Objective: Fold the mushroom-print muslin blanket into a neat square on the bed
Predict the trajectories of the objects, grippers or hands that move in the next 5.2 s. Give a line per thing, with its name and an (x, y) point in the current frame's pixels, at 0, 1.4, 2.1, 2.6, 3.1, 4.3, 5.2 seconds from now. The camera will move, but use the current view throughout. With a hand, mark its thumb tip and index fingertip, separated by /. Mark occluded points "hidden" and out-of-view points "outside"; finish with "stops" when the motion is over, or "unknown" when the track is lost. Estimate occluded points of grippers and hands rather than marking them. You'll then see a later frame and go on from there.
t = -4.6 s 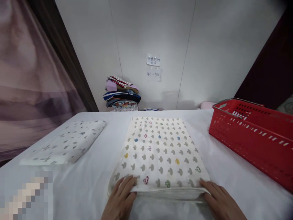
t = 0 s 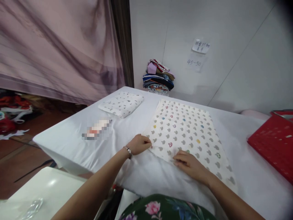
mushroom-print muslin blanket: (185, 133) (181, 124) (180, 127) (180, 127) (178, 127) (175, 128) (169, 125)
left hand: (149, 144)/(151, 146) (160, 108)/(159, 106) (158, 102)/(156, 105) (158, 106)/(156, 107) (155, 111)/(152, 115) (155, 103)/(152, 107) unknown
right hand: (177, 162)/(172, 161) (181, 143)/(179, 135) (181, 144)/(179, 136) (182, 143)/(179, 136) (216, 143)/(217, 139) (207, 122)/(205, 124) (198, 116)/(200, 116)

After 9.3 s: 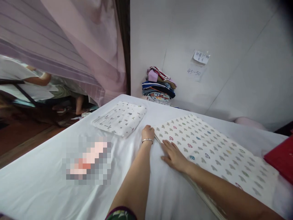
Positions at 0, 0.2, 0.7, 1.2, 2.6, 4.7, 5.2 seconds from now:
mushroom-print muslin blanket: (211, 152) (210, 152) (210, 155) (212, 160) (214, 155) (192, 146) (200, 148)
left hand: (152, 129)/(151, 127) (152, 129)/(151, 127) (153, 129)/(152, 127) (151, 129)/(150, 127) (197, 184)/(202, 186) unknown
right hand: (163, 158)/(162, 144) (170, 168)/(168, 152) outside/(214, 204) outside outside (270, 152)/(272, 155) (270, 160)/(268, 162)

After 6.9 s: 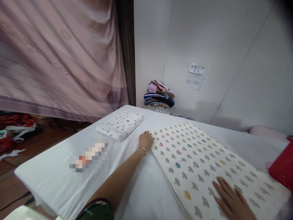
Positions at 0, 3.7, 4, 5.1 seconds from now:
mushroom-print muslin blanket: (206, 165) (201, 170) (196, 165) (191, 157)
left hand: (154, 138)/(152, 134) (140, 143)/(147, 141) (156, 166)/(166, 159) outside
right hand: (218, 201)/(213, 183) outside outside (258, 203)/(250, 193)

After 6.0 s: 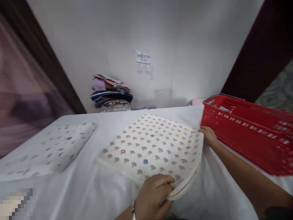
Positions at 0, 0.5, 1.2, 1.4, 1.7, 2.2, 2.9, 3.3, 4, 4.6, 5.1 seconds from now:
mushroom-print muslin blanket: (156, 147) (143, 141) (135, 146) (137, 146) (136, 145) (136, 144) (136, 144) (136, 140) (144, 148) (149, 163) (150, 155)
left hand: (168, 197)/(175, 194) (119, 153)/(120, 152) (105, 155)/(105, 158) (104, 157)/(103, 157) (102, 159)/(99, 151) (102, 158)/(100, 149) (102, 158)/(100, 149) (103, 158)/(98, 150) (114, 176)/(114, 165) (129, 165)/(127, 162) (133, 152)/(130, 152)
right hand: (199, 134)/(197, 132) (166, 107)/(165, 107) (145, 113)/(144, 111) (144, 119)/(142, 116) (150, 121)/(150, 120) (163, 116)/(164, 116) (160, 118)/(160, 115) (142, 153)/(139, 146) (161, 172)/(150, 170) (164, 183)/(155, 175) (153, 192)/(146, 176)

